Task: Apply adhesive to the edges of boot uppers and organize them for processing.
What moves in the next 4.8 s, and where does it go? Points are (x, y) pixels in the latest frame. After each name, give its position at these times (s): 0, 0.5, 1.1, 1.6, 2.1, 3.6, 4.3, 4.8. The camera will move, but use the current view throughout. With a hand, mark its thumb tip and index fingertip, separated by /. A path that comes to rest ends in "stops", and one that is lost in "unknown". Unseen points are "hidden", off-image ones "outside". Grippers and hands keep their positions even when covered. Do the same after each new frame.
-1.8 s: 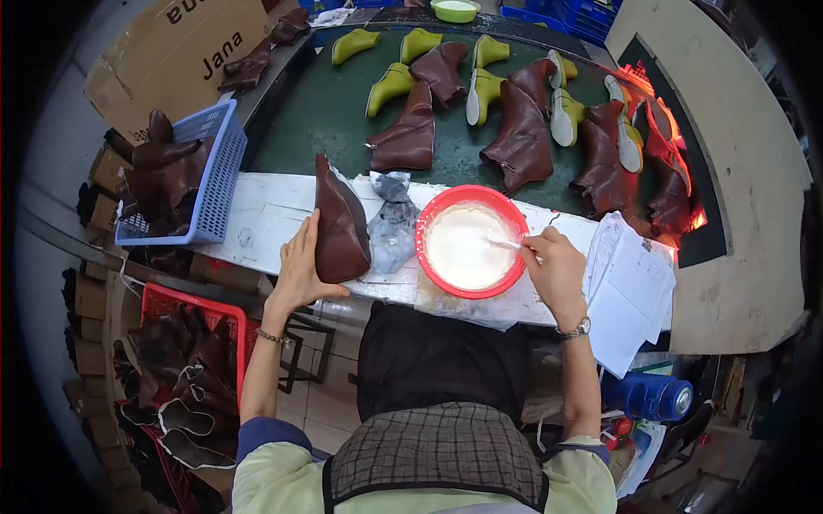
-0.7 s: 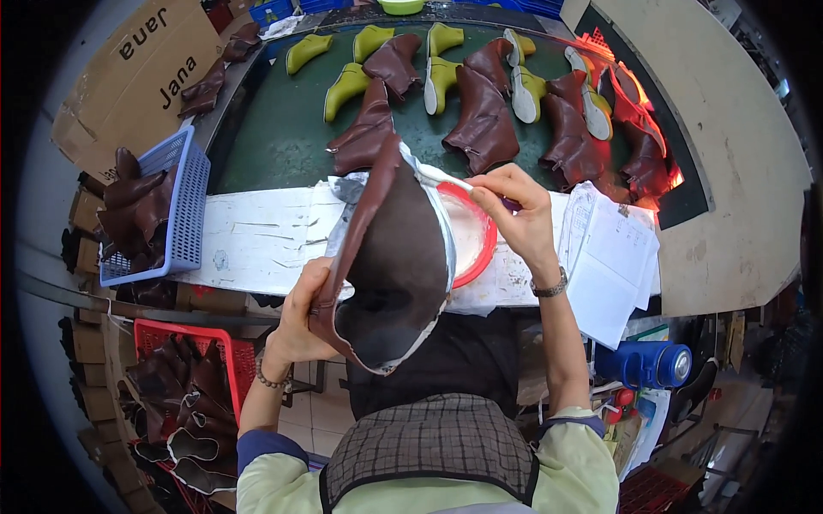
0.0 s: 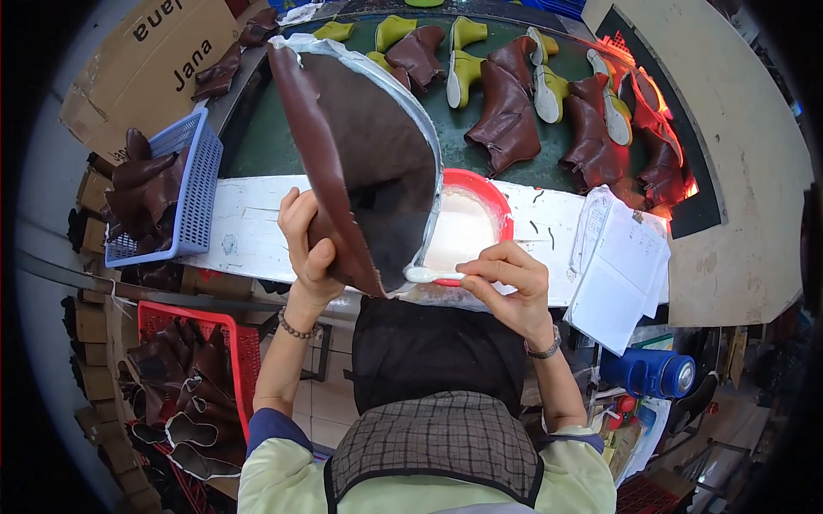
white glue brush: (440, 275) (480, 224) (456, 226) (439, 222) (376, 232) (525, 193) (465, 197) (478, 214)
brown leather boot upper: (360, 173) (314, 217) (343, 265) (377, 290) (416, 314) (293, 119) stops
brown leather boot upper: hidden hidden hidden hidden hidden (156, 191) (291, 221) (293, 220)
left hand: (357, 236)/(326, 237) (301, 297)/(279, 219) (276, 301)/(302, 246) (304, 289)/(329, 237) (353, 308)/(385, 256) (166, 186)/(144, 183) (280, 282)/(286, 242) (307, 202)/(277, 168)
right hand: (466, 281)/(466, 268) (495, 225)/(502, 225) (485, 228)/(482, 214) (470, 224)/(465, 212) (413, 225)/(406, 214) (529, 208)/(522, 211) (493, 206)/(493, 202) (495, 236)/(496, 231)

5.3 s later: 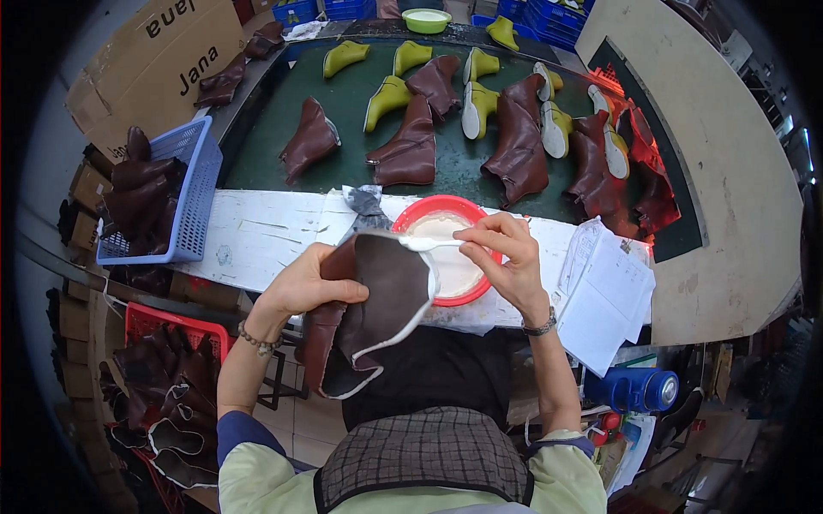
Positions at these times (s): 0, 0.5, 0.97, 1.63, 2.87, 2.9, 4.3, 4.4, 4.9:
white glue brush: (435, 243) (425, 267) (479, 248) (441, 254) (460, 249) (461, 250) (377, 248) (378, 242) (452, 241)
brown leather boot upper: (366, 308) (346, 244) (323, 251) (338, 234) (328, 220) (325, 224) (412, 338) (407, 322) (331, 250)
left hand: (365, 293)/(368, 283) (337, 234)/(334, 212) (334, 305)/(300, 227) (322, 291)/(308, 251) (290, 260)/(276, 236) (281, 264)/(271, 243) (353, 336)/(368, 324) (347, 326)/(358, 312) (293, 291)/(295, 273)
right hand: (465, 253)/(463, 238) (450, 280)/(448, 266) (502, 254)/(503, 248) (468, 263)/(468, 251) (474, 252)/(477, 246) (479, 250)/(482, 244) (409, 239)/(404, 228) (408, 241)/(402, 230) (474, 248)/(470, 239)

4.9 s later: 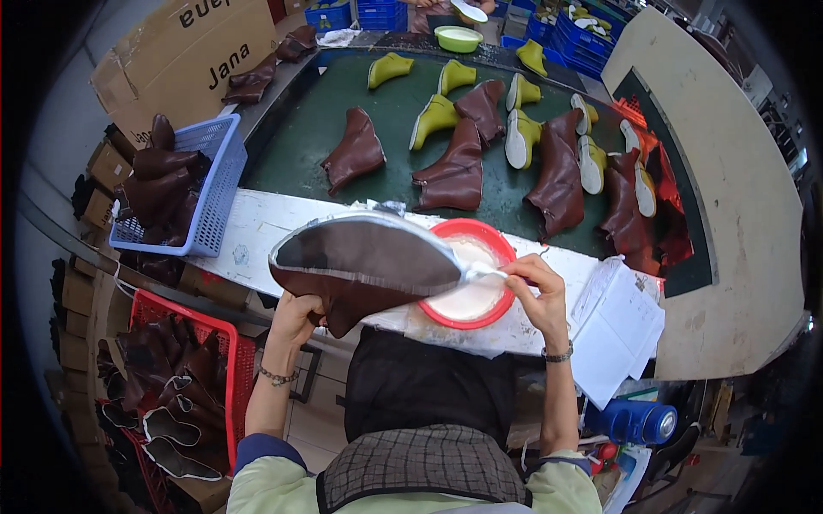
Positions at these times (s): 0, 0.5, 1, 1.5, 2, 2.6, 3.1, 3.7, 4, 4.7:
white glue brush: (489, 271) (550, 248) (550, 249) (552, 240) (545, 240) (555, 246) (550, 251) (541, 250) (484, 269) (508, 278)
brown leather boot upper: (364, 267) (378, 80) (398, 86) stops
brown leather boot upper: hidden hidden hidden hidden (172, 349) (285, 245) (304, 225) (280, 229) (291, 209) (334, 272)
left hand: (321, 306)/(326, 287) (371, 109)/(370, 110) (375, 167)/(352, 120) (211, 275)/(184, 244) (183, 367)/(162, 349) (263, 303)/(275, 288) (333, 211)/(318, 180) (284, 200)/(260, 178) (311, 238)/(324, 210) (338, 247)/(346, 222)
right hand: (509, 280)/(506, 271) (549, 266)/(546, 265) (548, 267)/(545, 266) (550, 256)/(548, 255) (547, 256)/(543, 255) (557, 260)/(550, 257) (554, 269)/(542, 270) (548, 267)/(536, 267) (495, 275)/(498, 273) (523, 291)/(524, 284)

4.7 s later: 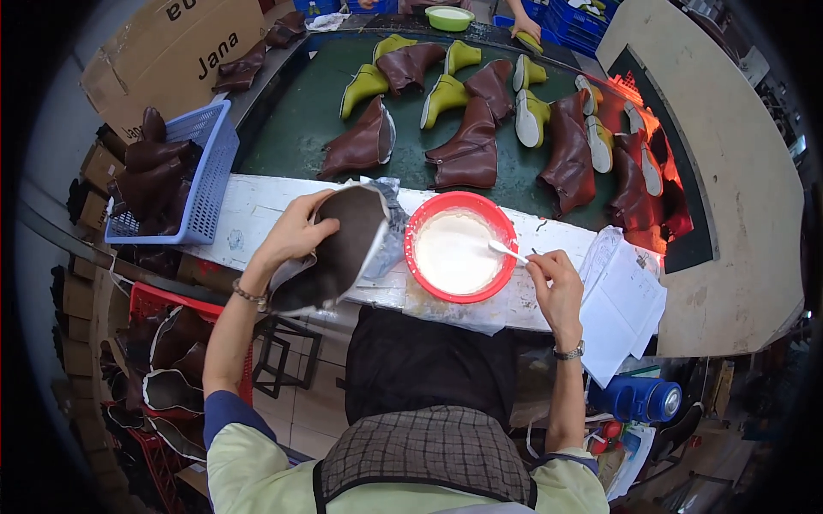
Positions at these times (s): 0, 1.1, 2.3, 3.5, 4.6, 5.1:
white glue brush: (512, 253) (485, 255) (456, 248) (444, 271) (457, 247) (449, 227)
brown leather boot upper: (334, 251) (342, 235) (397, 201) (393, 160) (371, 277) (409, 296)
left hand: (338, 224)/(346, 200) (348, 236)/(312, 172) (386, 275)/(364, 224) (388, 236)/(363, 189) (300, 286)/(296, 283) (333, 298)/(346, 283)
right hand: (527, 267)/(529, 260) (503, 252)/(505, 251) (478, 262)/(477, 247) (475, 279)/(474, 264) (486, 256)/(482, 243) (479, 237)/(474, 226)

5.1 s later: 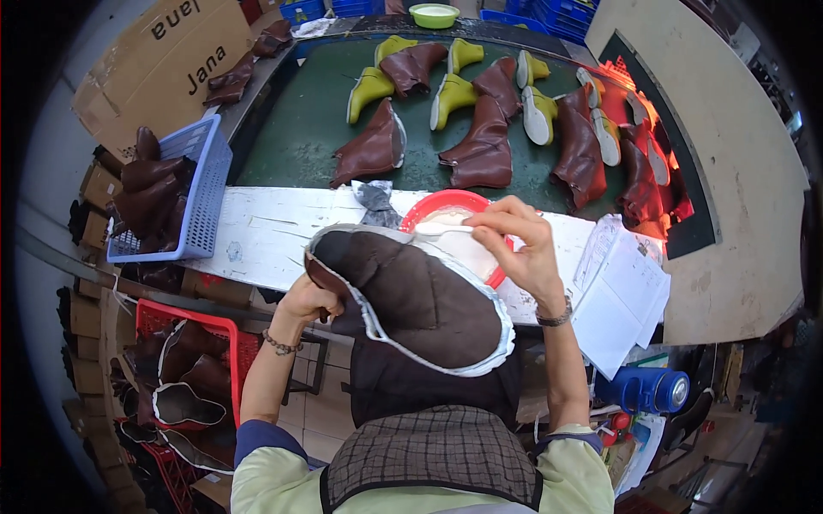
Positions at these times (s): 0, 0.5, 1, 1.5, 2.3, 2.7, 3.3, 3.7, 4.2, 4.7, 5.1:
white glue brush: (445, 229) (406, 235) (456, 243) (535, 213) (547, 222) (545, 223) (535, 221) (534, 218) (536, 217) (472, 234) (500, 232)
brown leather boot upper: (372, 148) (372, 148) (372, 148) (372, 148) (380, 136) (392, 134) stops
brown leather boot upper: (409, 299) (435, 315) (395, 285) (309, 205) (311, 135) stops
brown leather boot upper: hidden hidden hidden hidden (142, 206) (138, 199) (184, 191) (297, 209) (275, 217) (319, 229) (315, 222)
left hand: (334, 305)/(346, 289) (360, 322)/(388, 297) (324, 301)/(332, 287) (283, 265)/(290, 229) (384, 179)/(359, 143) (158, 176)/(135, 173) (141, 182)/(117, 164) (320, 222)/(301, 159) (259, 226)/(263, 189) (332, 217)/(298, 186) (298, 218)/(298, 207)
right hand: (477, 237)/(471, 226) (438, 233)/(436, 221) (475, 248)/(472, 237) (537, 233)/(532, 230) (545, 239)/(543, 237) (548, 242)/(546, 239) (533, 240)/(532, 235) (531, 239)/(531, 233) (535, 237)/(534, 234) (495, 233)/(492, 226) (518, 251)/(519, 240)

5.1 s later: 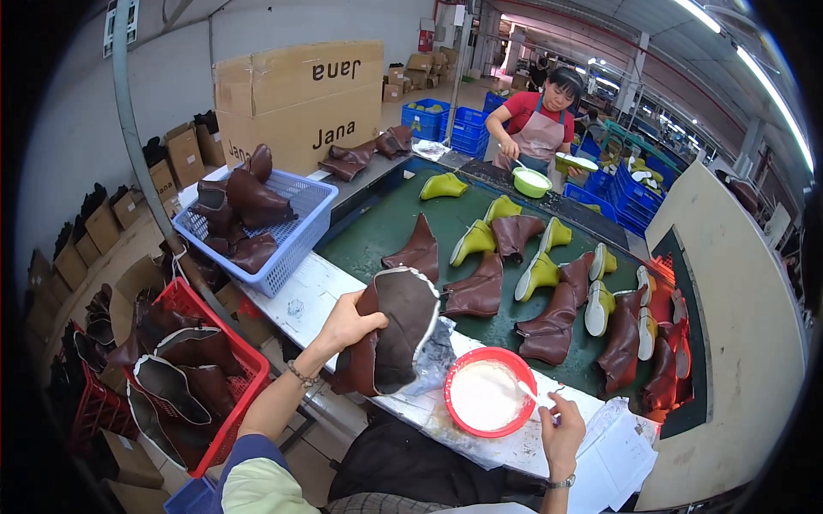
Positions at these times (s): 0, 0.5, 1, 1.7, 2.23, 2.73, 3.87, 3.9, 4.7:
white glue brush: (531, 394) (525, 388) (490, 389) (517, 391) (506, 365) (477, 400) (522, 379) (518, 379) (450, 367)
brown leather boot upper: (388, 329) (417, 401) (422, 373) (384, 333) (443, 366) (454, 307) (399, 373) (402, 378) (437, 432)
left hand: (383, 321)/(384, 311) (425, 383)/(428, 376) (421, 356)/(427, 344) (364, 373)/(372, 317) (402, 412)/(413, 359) (428, 374)/(420, 341) (331, 370)/(359, 337) (334, 376)/(360, 336) (373, 404)/(422, 392)
right hand: (540, 413)/(544, 404) (536, 401)/(541, 390) (503, 401)/(507, 390) (529, 404)/(533, 399) (519, 381)/(523, 373) (493, 412)/(499, 402) (535, 394)/(539, 388) (533, 393)/(538, 384) (478, 372)/(481, 362)

